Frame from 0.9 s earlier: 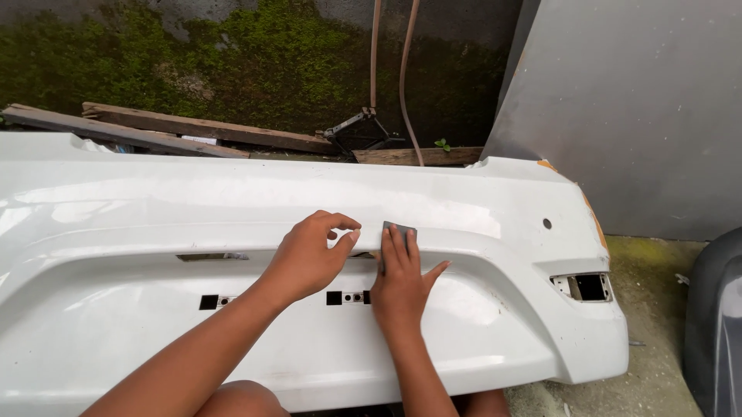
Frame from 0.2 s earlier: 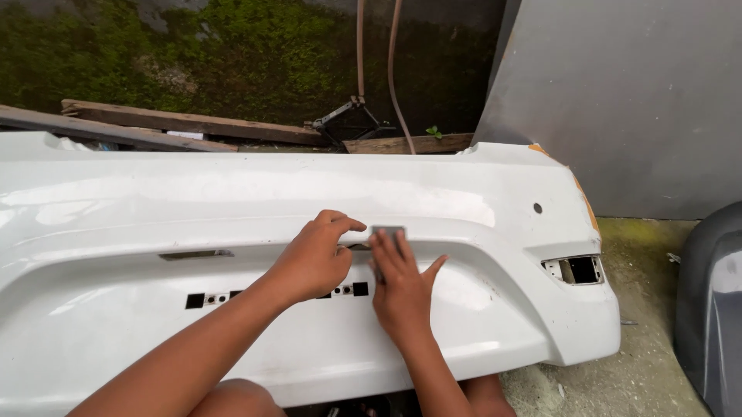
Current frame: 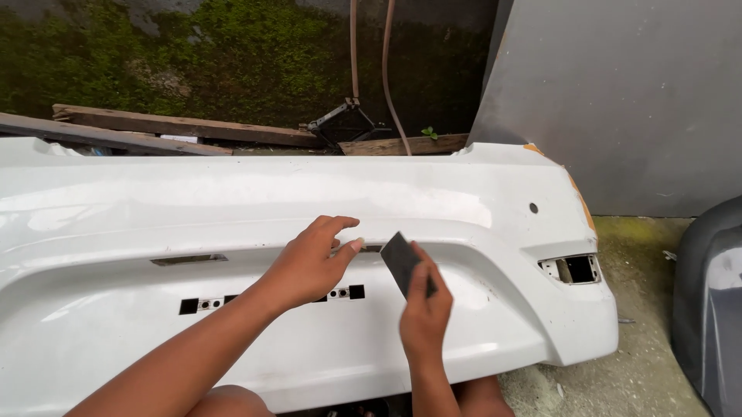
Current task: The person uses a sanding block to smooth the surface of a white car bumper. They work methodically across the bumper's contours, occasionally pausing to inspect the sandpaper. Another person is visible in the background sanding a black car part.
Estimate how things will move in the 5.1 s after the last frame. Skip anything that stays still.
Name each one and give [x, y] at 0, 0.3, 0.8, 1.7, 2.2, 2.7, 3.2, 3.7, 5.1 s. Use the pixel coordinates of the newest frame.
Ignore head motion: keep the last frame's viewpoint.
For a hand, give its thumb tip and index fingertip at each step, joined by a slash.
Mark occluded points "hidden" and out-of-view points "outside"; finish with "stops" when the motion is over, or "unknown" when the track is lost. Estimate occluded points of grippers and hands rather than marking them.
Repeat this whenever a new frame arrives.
dark gray folded sandpaper: [405, 264] [406, 259] [387, 252] [379, 250] [394, 251] [318, 231] [321, 235] [235, 239] [342, 235]
left hand: [359, 241]/[356, 226] [380, 254]/[371, 268] [372, 230]/[369, 246] [370, 233]/[376, 217] [357, 226]/[357, 224] [274, 176]/[274, 159] [285, 184]/[291, 175] [289, 183]/[297, 172] [309, 198]/[317, 192]
right hand: [423, 264]/[413, 244] [442, 258]/[421, 240] [397, 268]/[414, 243] [386, 272]/[388, 239] [407, 256]/[412, 246] [304, 281]/[307, 239] [328, 248]/[314, 236] [278, 256]/[262, 239] [345, 247]/[334, 241]

